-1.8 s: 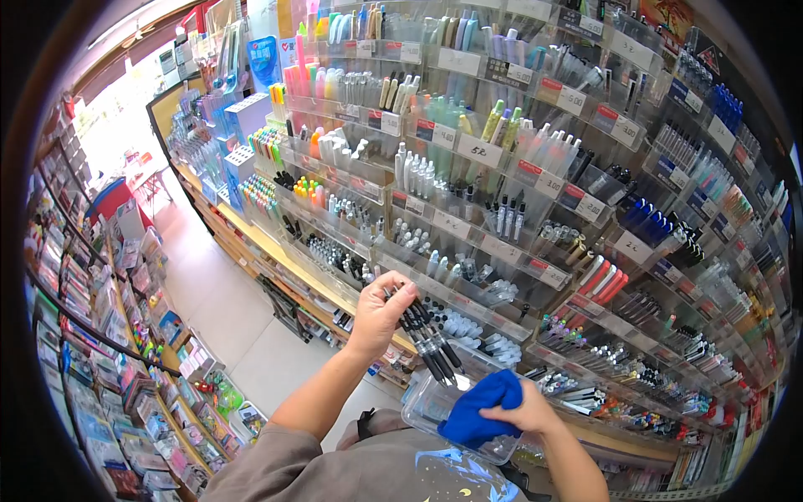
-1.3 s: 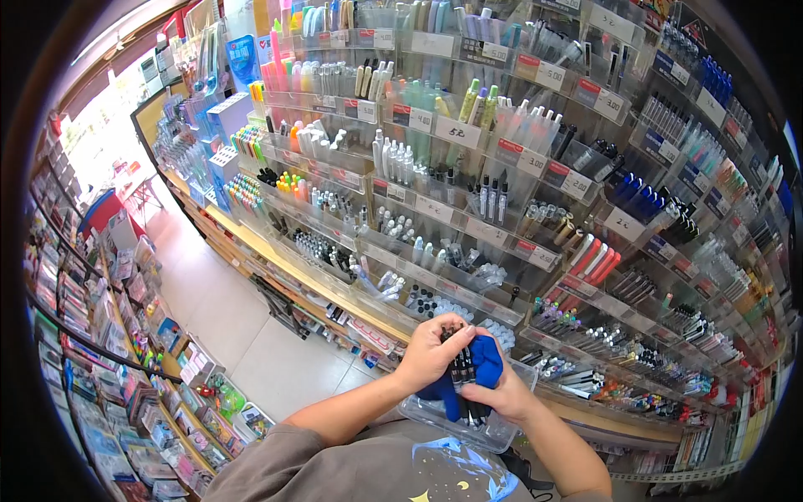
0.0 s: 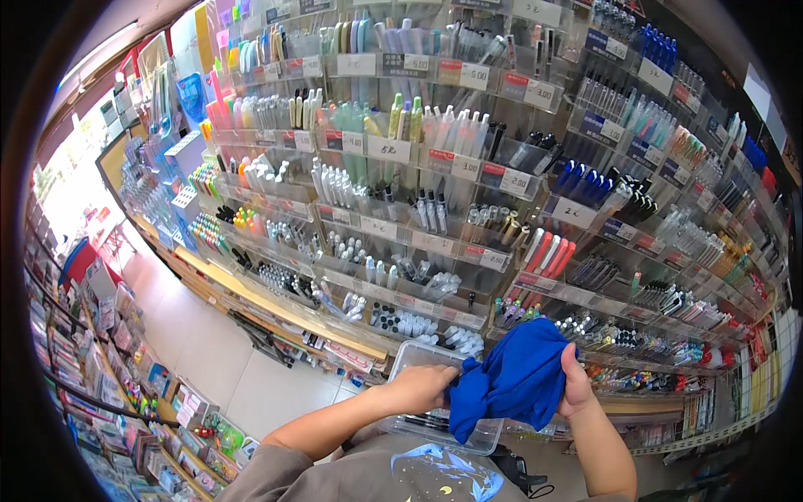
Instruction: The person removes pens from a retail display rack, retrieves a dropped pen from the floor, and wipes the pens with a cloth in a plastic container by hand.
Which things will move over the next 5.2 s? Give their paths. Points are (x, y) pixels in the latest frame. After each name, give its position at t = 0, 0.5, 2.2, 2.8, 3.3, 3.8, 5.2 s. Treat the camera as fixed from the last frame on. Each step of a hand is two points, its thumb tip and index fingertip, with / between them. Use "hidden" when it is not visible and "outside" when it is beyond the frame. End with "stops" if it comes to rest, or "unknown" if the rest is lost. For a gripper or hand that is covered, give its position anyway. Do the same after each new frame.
blue cloth: (517, 376) (560, 352) (527, 384) (528, 399) (510, 420) (505, 417) (511, 372)
clear grey pens: hidden hidden hidden (516, 194) (481, 361) (485, 368) hidden
left hand: (445, 403)/(455, 373) (469, 416)/(467, 389) outside (508, 170)/(509, 173) (479, 340)/(476, 343) (487, 367)/(494, 368) (466, 378)/(470, 384)
right hand: (574, 342)/(527, 340) (632, 318)/(580, 310) (499, 418)/(506, 411) (489, 411)/(495, 395) (492, 400)/(484, 397) (490, 400)/(482, 395) (518, 381)/(512, 366)

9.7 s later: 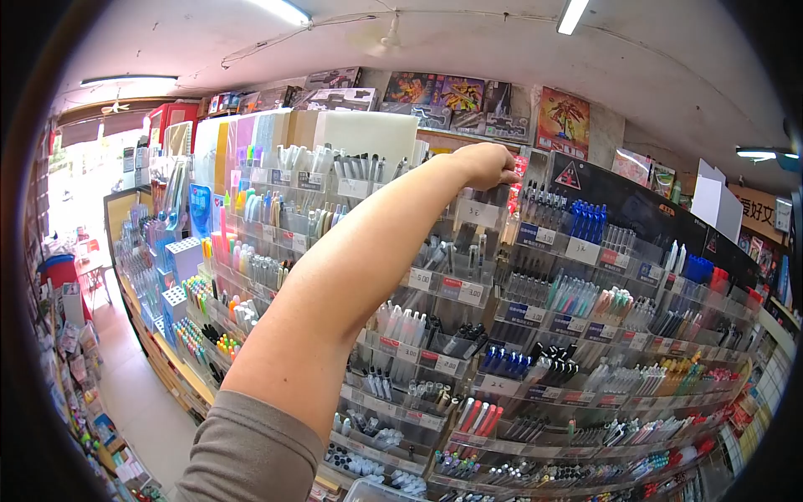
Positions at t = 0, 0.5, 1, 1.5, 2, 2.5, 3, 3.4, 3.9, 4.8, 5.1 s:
large bunch of black pens: hidden (489, 156) (454, 346) outside (375, 501) (379, 488) (362, 486) (317, 457) (381, 496) (336, 476) outside

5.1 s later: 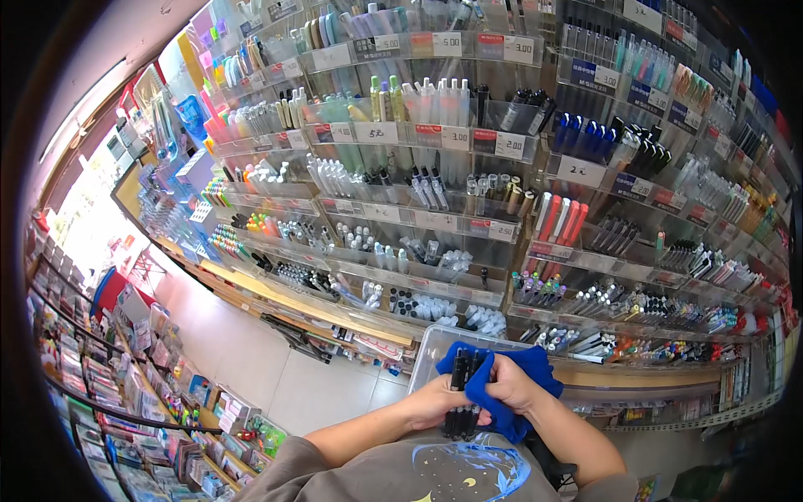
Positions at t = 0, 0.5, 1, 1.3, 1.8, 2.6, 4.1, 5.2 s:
blue cloth: (512, 383) (504, 382) (498, 388) (500, 391) (502, 390) (493, 386) (496, 383) (530, 368)
large bunch of black pens: (464, 392) (476, 372) (461, 395) (464, 388) (465, 384) (463, 380) (463, 372) (469, 382)
left hand: (480, 394)/(489, 394) (484, 403)/(484, 406) (472, 412)/(481, 407) (468, 408)/(479, 397) (461, 402)/(477, 381) (464, 400)/(475, 379) (466, 390)/(474, 384) (479, 406)/(483, 398)
right hand: (470, 387)/(462, 368) (478, 363)/(482, 339) (484, 356)/(477, 342) (487, 375)/(481, 359) (487, 372)/(484, 358) (483, 374)/(478, 353) (488, 366)/(485, 346) (443, 400)/(449, 391)

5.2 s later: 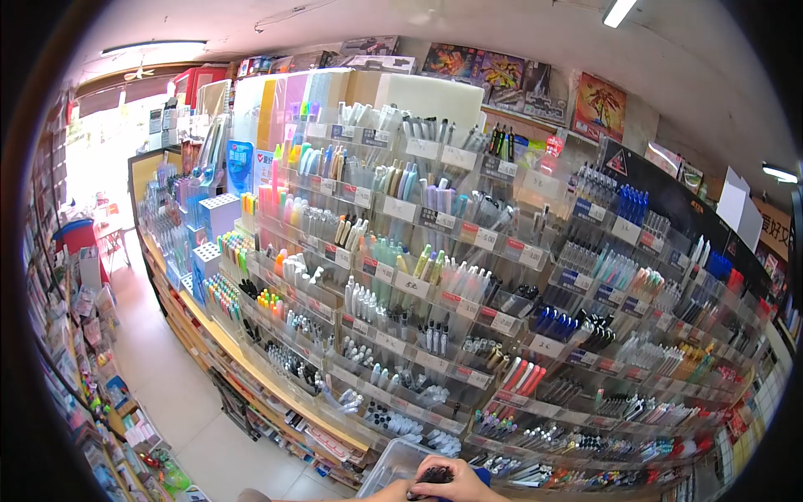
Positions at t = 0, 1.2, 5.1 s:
large bunch of black pens: (433, 479) (427, 466) (536, 162)
left hand: (435, 501)/(438, 496) (426, 495)/(428, 476) unknown
right hand: (415, 486)/(420, 481) (423, 463)/(427, 461) unknown

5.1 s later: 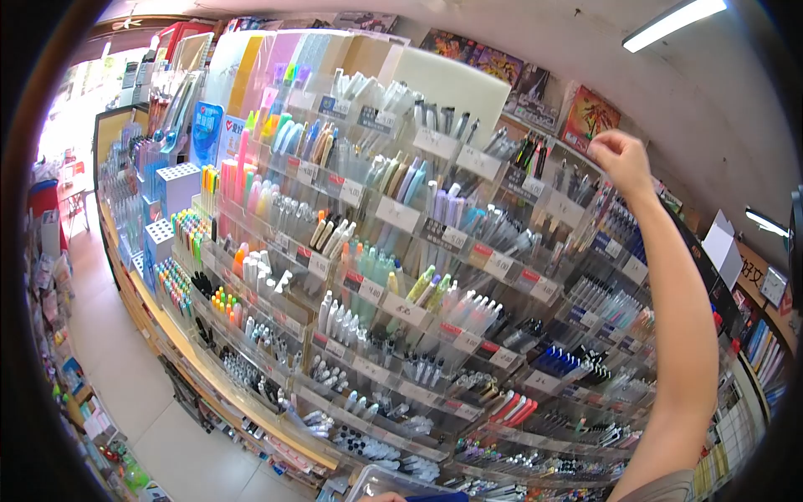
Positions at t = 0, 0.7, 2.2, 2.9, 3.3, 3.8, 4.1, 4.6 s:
blue cloth: (439, 498) hidden outside outside stops
small bunch of black pens: hidden hidden outside outside outside outside (394, 501) (413, 478)

